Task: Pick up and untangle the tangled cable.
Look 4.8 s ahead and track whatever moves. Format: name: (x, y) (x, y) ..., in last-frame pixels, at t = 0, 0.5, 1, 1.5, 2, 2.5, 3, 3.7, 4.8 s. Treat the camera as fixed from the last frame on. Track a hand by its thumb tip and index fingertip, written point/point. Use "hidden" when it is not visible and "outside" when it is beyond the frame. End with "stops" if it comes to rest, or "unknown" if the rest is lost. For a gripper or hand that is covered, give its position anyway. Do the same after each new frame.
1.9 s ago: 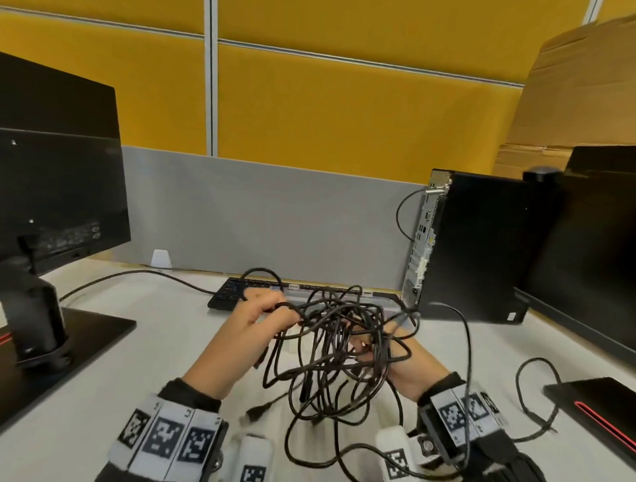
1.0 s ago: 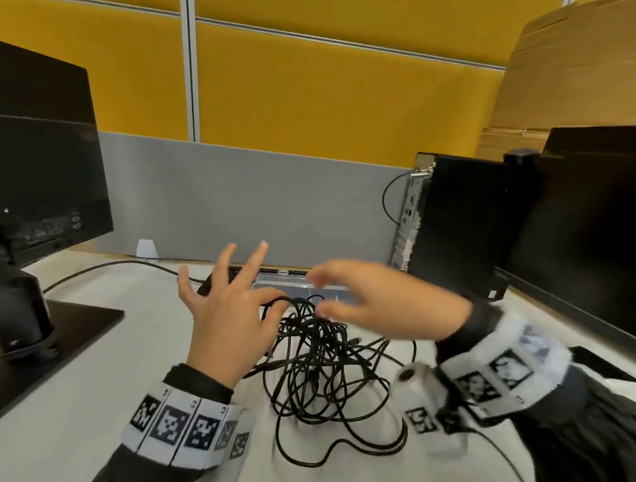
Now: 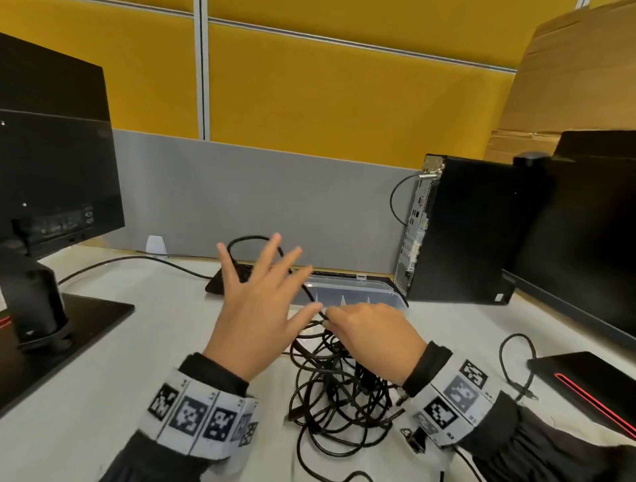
tangled black cable: (338, 388) (353, 389) (343, 395) (362, 396) (383, 395) (368, 402) (375, 396) (351, 390) (358, 389)
left hand: (316, 302)/(308, 283) (213, 236)/(227, 249) (319, 297)/(321, 309) (324, 304)/(311, 252) (186, 223)/(200, 243) (346, 334)/(346, 300) (244, 252)/(249, 269) (306, 284)/(302, 304) (298, 271)/(301, 287)
right hand: (320, 318)/(326, 317) (343, 325)/(355, 340) (327, 321)/(341, 337) (336, 323)/(355, 333) (365, 334)/(376, 345) (343, 328)/(362, 334) (355, 327)/(369, 334) (330, 323)/(334, 311) (361, 328)/(359, 328)

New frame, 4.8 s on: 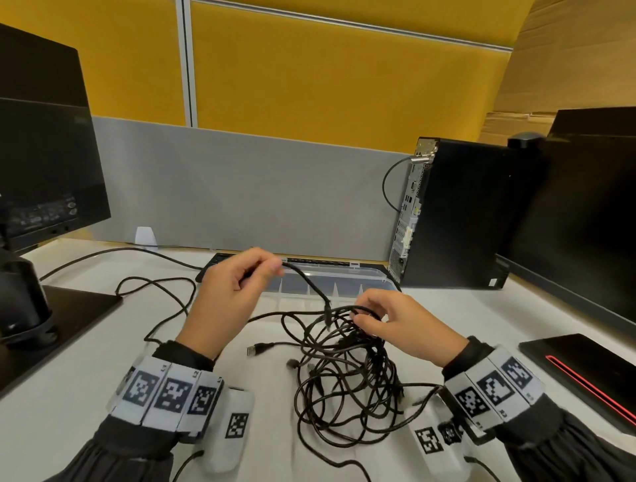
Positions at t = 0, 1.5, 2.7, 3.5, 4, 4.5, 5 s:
tangled black cable: (346, 376) (359, 348) (351, 357) (348, 344) (352, 340) (352, 340) (338, 322)
left hand: (282, 258)/(286, 275) (271, 264)/(274, 286) (335, 350)/(331, 344) (330, 337)/(318, 332) (326, 333)/(308, 300) (332, 333)/(339, 322) (308, 290)/(313, 295)
right hand: (350, 315)/(348, 315) (394, 322)/(382, 317) (360, 374)/(372, 371) (384, 293)/(381, 307) (391, 279)/(383, 290) (388, 269)/(380, 275) (398, 270)/(395, 282)

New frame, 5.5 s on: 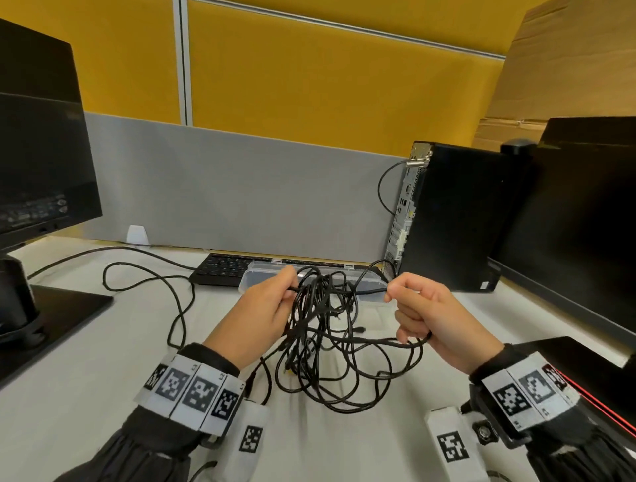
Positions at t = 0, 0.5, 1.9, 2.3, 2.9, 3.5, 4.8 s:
tangled black cable: (330, 333) (317, 348) (317, 356) (328, 341) (323, 353) (337, 354) (316, 360)
left hand: (292, 289)/(294, 300) (282, 303)/(272, 312) (266, 246)/(263, 288) (248, 260)/(217, 282) (255, 268)/(219, 282) (332, 308)/(328, 273) (313, 306)/(315, 321)
right hand: (385, 286)/(382, 299) (353, 300)/(342, 306) (376, 305)/(365, 313) (400, 294)/(391, 301) (388, 312)/(381, 313) (382, 290)/(376, 295) (406, 249)/(409, 262)

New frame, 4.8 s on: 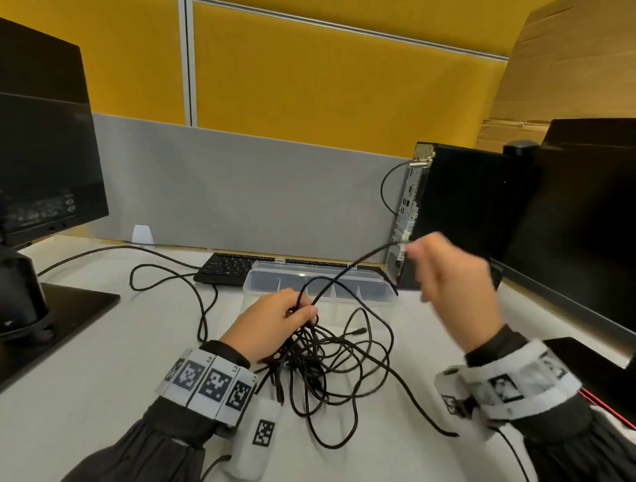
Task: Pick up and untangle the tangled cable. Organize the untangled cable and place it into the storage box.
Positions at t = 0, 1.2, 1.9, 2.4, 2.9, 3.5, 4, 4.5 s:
tangled black cable: (320, 358) (305, 357) (324, 348) (334, 346) (309, 351) (345, 353) (369, 350) (370, 353)
left hand: (317, 305)/(319, 320) (303, 272)/(303, 268) (346, 242)/(312, 228) (357, 166)/(347, 185) (254, 79)/(246, 107) (134, 104)/(142, 127) (351, 150)/(309, 171) (343, 264)/(330, 253)
right hand: (410, 248)/(412, 262) (364, 281)/(370, 303) (443, 162)/(444, 177) (312, 243)/(294, 249) (351, 211)/(362, 240) (452, 255)/(457, 273) (452, 125)/(454, 143) (466, 90)/(456, 103)

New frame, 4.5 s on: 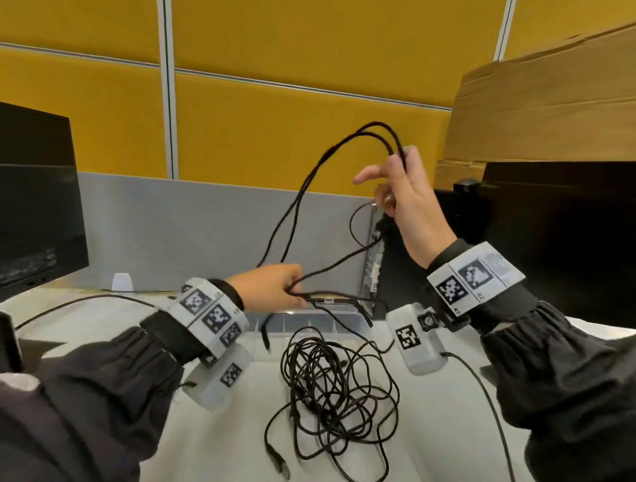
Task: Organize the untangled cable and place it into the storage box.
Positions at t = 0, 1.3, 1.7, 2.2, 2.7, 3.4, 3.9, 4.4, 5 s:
tangled black cable: (333, 383) (334, 396) (291, 400) (226, 377) (252, 392) (265, 393) (233, 372) (225, 372) (239, 379)
left hand: (310, 300)/(296, 292) (315, 379)/(299, 363) (272, 360)/(269, 359) (206, 330)/(200, 331) (307, 352)/(296, 315) (294, 304)/(294, 324) (261, 314)/(250, 335) (244, 321)/(252, 322) (245, 358)/(257, 308)
right hand: (391, 155)/(384, 165) (402, 348)/(438, 346) (327, 340)/(338, 357) (430, 295)/(421, 304) (371, 279)/(356, 284) (287, 295)/(283, 309) (400, 186)/(397, 226) (400, 382)/(347, 353) (261, 352)/(255, 380)

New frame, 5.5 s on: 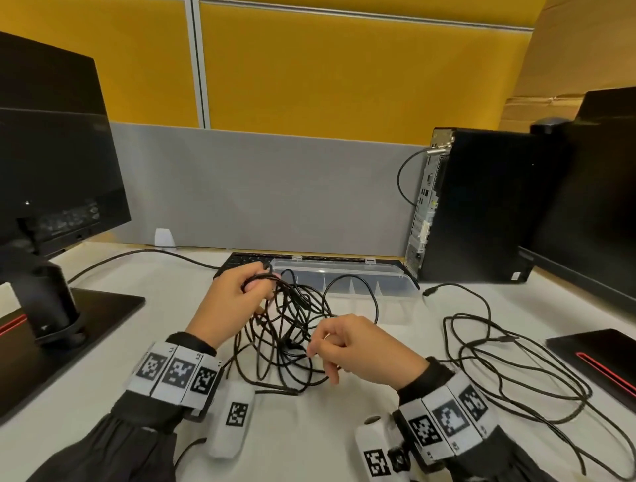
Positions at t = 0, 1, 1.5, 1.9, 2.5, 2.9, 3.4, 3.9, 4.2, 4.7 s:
tangled black cable: (283, 333) (287, 316) (290, 325) (287, 340) (302, 359) (311, 371) (307, 375) (264, 355) (273, 350) (274, 343)
left hand: (272, 279)/(269, 294) (260, 263)/(244, 292) (285, 270)/(293, 284) (271, 253)/(286, 262) (263, 251)/(267, 249) (305, 270)/(315, 249) (339, 333)/(331, 334) (292, 310)/(289, 311) (297, 293)/(293, 303) (300, 289)/(308, 287)
right hand: (315, 339)/(305, 353) (337, 289)/(336, 283) (337, 293)/(334, 285) (342, 252)/(334, 238) (270, 263)/(263, 284) (288, 258)/(283, 276) (330, 178)/(310, 184) outside/(602, 83) (388, 255)/(384, 245) (294, 294)/(308, 254)

